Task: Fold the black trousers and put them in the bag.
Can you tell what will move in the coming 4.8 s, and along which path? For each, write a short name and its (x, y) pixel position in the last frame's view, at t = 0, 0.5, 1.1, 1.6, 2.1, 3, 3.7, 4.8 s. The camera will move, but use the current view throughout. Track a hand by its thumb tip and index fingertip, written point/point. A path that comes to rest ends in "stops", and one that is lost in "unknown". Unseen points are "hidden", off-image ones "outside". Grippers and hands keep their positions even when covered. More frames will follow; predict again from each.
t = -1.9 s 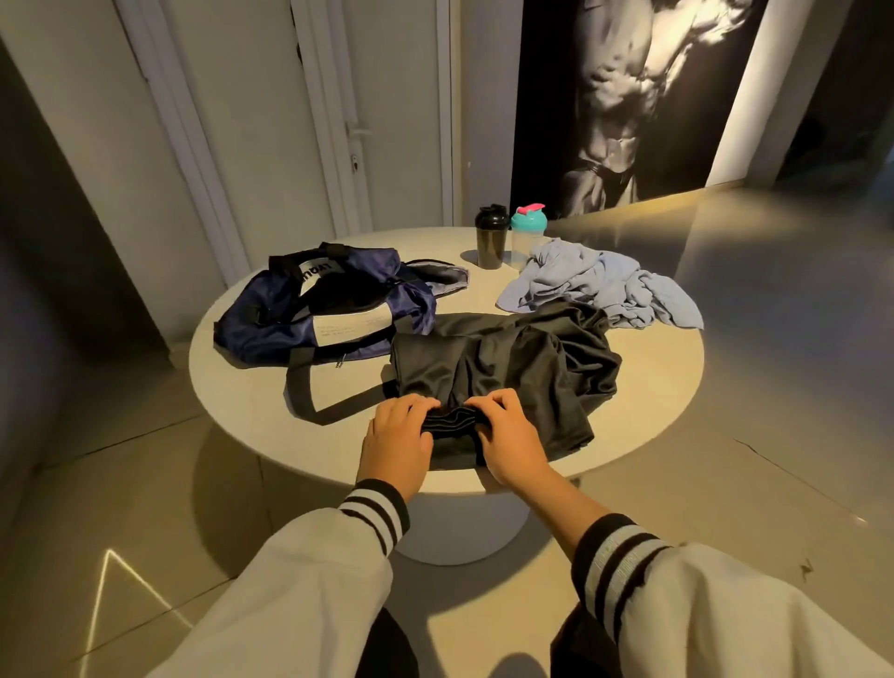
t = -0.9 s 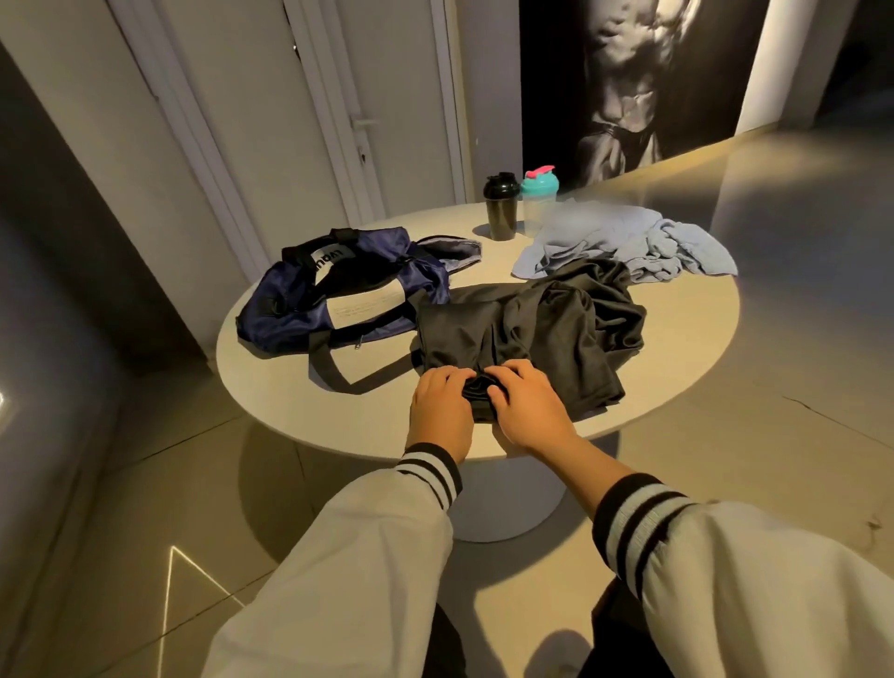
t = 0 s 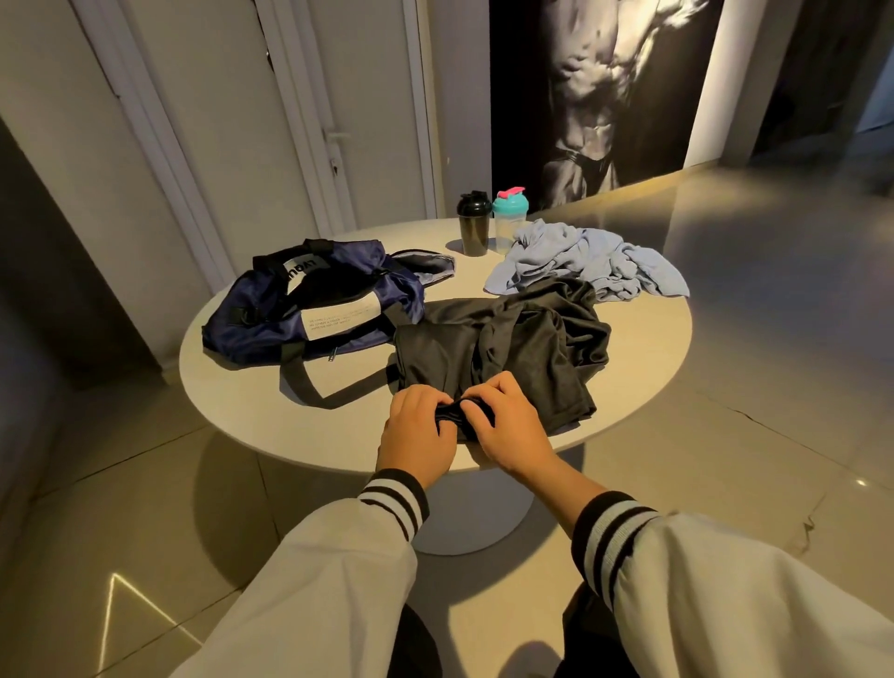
black trousers: (479, 366) (476, 364) (470, 367) (471, 367) (456, 378) (475, 381) (471, 386) (459, 383)
left hand: (442, 416)/(448, 404) (436, 415)/(441, 398) (430, 414)/(434, 400) (452, 427)/(453, 407) (455, 406)/(456, 395) (425, 393)/(418, 370) (427, 380)/(421, 364) (424, 388)/(438, 375)
right hand: (465, 400)/(462, 398) (464, 400)/(466, 392) (458, 403)/(464, 389) (472, 407)/(473, 389) (485, 385)/(472, 381) (473, 395)/(475, 380) (433, 384)/(428, 375) (471, 385)/(473, 380)

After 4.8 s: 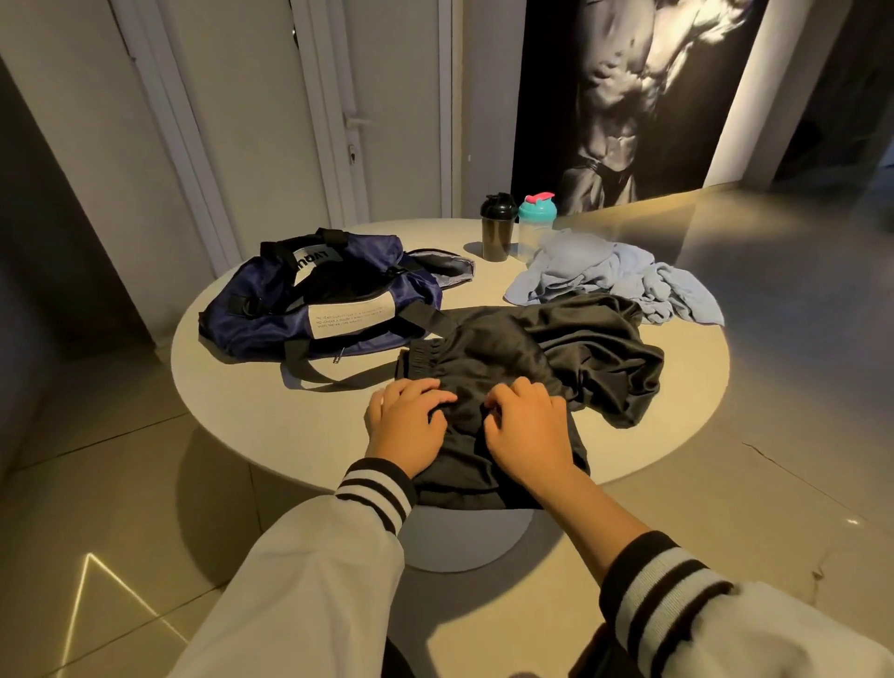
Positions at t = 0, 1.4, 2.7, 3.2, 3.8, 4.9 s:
black trousers: (478, 405) (481, 397) (490, 443) (467, 413) stops
left hand: (438, 406)/(454, 393) (426, 403)/(426, 387) (439, 451)/(442, 417) (427, 435)/(415, 390) (411, 380)/(397, 362) (442, 395)/(443, 382)
right hand: (491, 409)/(493, 402) (517, 415)/(515, 405) (528, 458)/(526, 437) (522, 392)/(518, 385) (516, 385)/(526, 350) (487, 398)/(486, 385)

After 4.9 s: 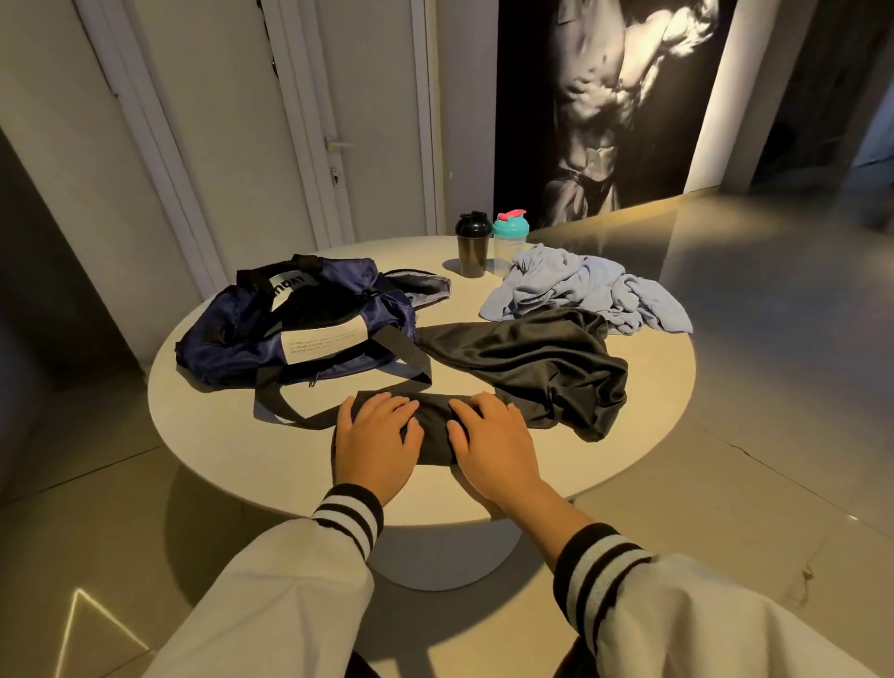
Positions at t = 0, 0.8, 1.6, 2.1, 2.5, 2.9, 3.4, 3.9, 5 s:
black trousers: (434, 429) (426, 438) (477, 439) (476, 449) (474, 452) (443, 395) (408, 318) (343, 246) (261, 305)
navy duffel bag: (300, 322) (300, 322) (300, 322) (300, 322) (300, 322) (300, 322) (300, 322) (300, 322) (298, 288)
left hand: (412, 416)/(414, 402) (379, 404)/(393, 398) (479, 428)/(487, 406) (464, 429)/(468, 398) (460, 428)/(465, 390) (436, 369)/(428, 337) (400, 295)/(396, 280) (337, 226)/(333, 206) (208, 291)/(224, 268)
right hand: (455, 417)/(456, 403) (433, 421)/(431, 401) (493, 413)/(494, 393) (492, 422)/(492, 400) (486, 420)/(481, 390) (451, 362)/(453, 332) (414, 297)/(416, 274) (351, 231)/(352, 219) (276, 288)/(272, 277)

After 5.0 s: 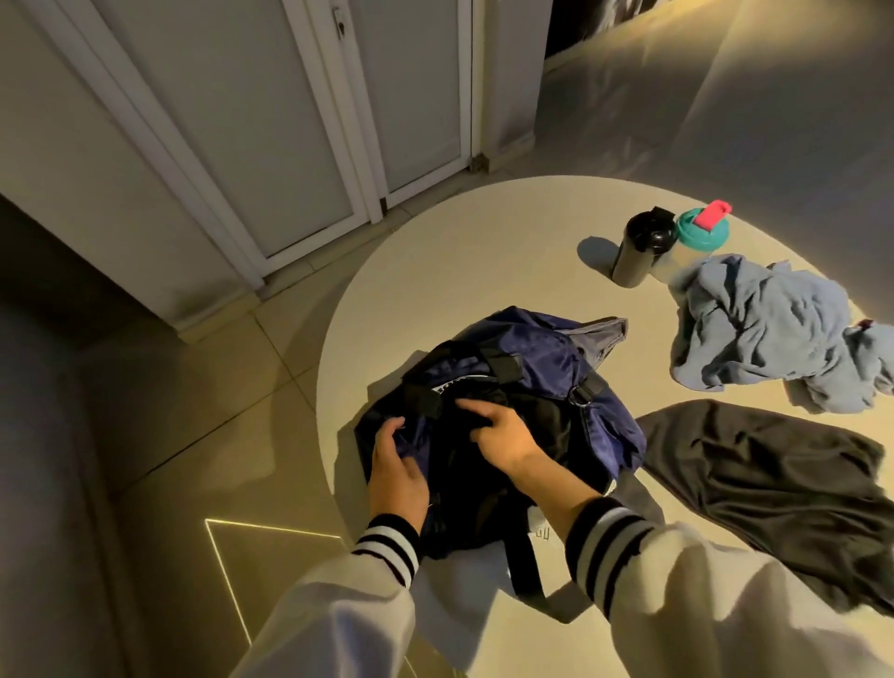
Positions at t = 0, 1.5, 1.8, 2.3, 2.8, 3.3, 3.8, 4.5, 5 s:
black trousers: (472, 468) (479, 448) (493, 436) (478, 444) (490, 442) (504, 441) (501, 436) (482, 406) (482, 406)
left hand: (401, 459)/(405, 417) (490, 505)/(492, 471) (470, 476)/(487, 450) (488, 503)/(483, 504) (486, 479)/(482, 476) (475, 479)/(460, 449) (517, 510)/(509, 481) (512, 452)/(500, 461) (611, 455)/(625, 438)
right hand: (481, 437)/(457, 404) (514, 470)/(514, 467) (503, 496)/(495, 472) (508, 491)/(501, 468) (524, 512)/(508, 460) (515, 501)/(504, 450) (533, 495)/(513, 474) (548, 426)/(537, 416) (646, 446)/(629, 438)

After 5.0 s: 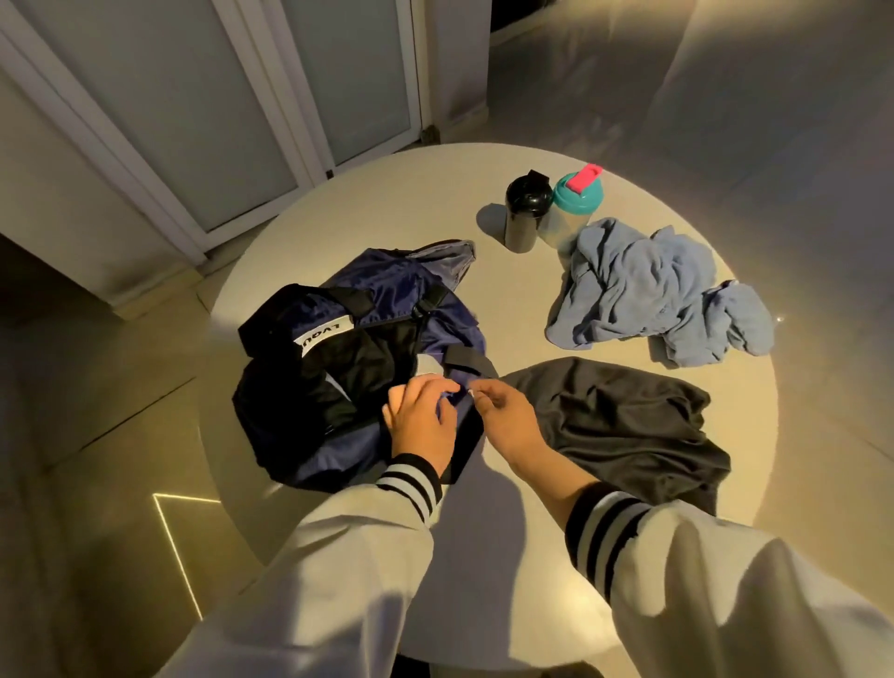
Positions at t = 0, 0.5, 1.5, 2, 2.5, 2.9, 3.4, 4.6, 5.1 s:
black T-shirt with white sleeve stripes: (626, 431) (623, 437) (606, 515) (576, 547) (585, 560) (581, 545) (614, 584) (550, 564) (571, 575)
left hand: (441, 402)/(454, 386) (567, 448)/(566, 419) (551, 563)/(551, 556) (606, 604)/(578, 578) (549, 604)/(533, 560) (551, 591)/(525, 557) (595, 600)/(579, 563) (479, 603)/(457, 574) (555, 594)/(555, 585)
right hand: (481, 395)/(469, 388) (591, 430)/(581, 418) (635, 541)/(637, 503) (648, 574)/(632, 562) (654, 550)/(631, 536) (599, 568)/(602, 520) (619, 589)/(599, 565) (592, 557)/(577, 522) (590, 558)/(587, 518)

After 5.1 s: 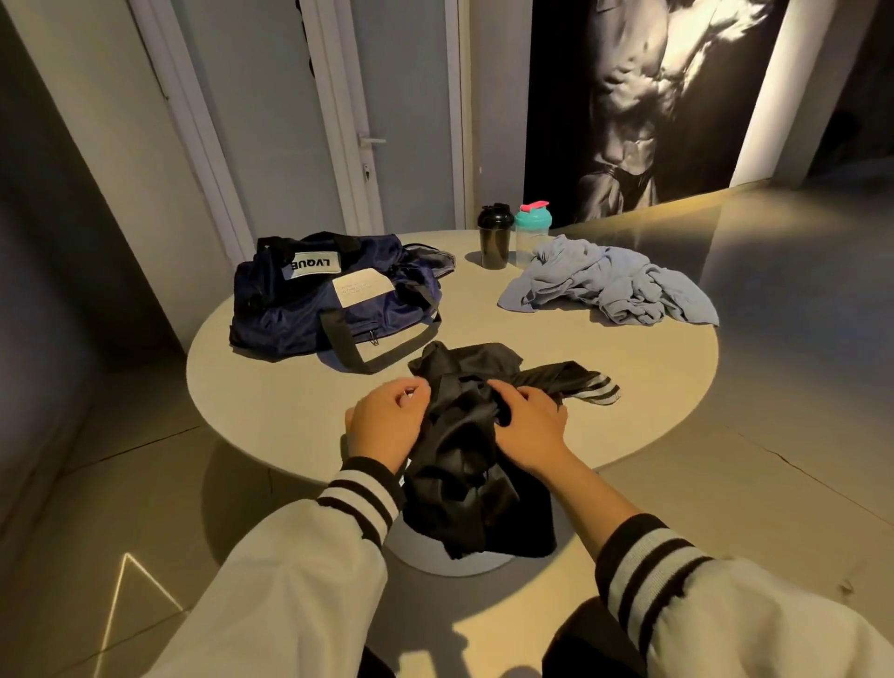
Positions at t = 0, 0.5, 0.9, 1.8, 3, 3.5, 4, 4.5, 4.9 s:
black T-shirt with white sleeve stripes: (468, 440) (476, 444) (450, 451) (469, 458) (464, 460) (473, 458) (477, 458) (467, 479) (451, 470)
left hand: (424, 381)/(431, 389) (437, 388)/(424, 358) (356, 374)/(355, 372) (395, 379)/(402, 378) (455, 422)/(444, 394) (414, 418)/(408, 375) (451, 427)/(427, 395) (468, 433)/(453, 406) (435, 417)/(407, 391)
right hand: (484, 410)/(490, 383) (518, 403)/(520, 353) (497, 409)/(489, 384) (463, 416)/(459, 402) (474, 426)/(467, 386) (535, 427)/(523, 388) (503, 424)/(522, 399) (495, 425)/(485, 402) (475, 415)/(496, 394)

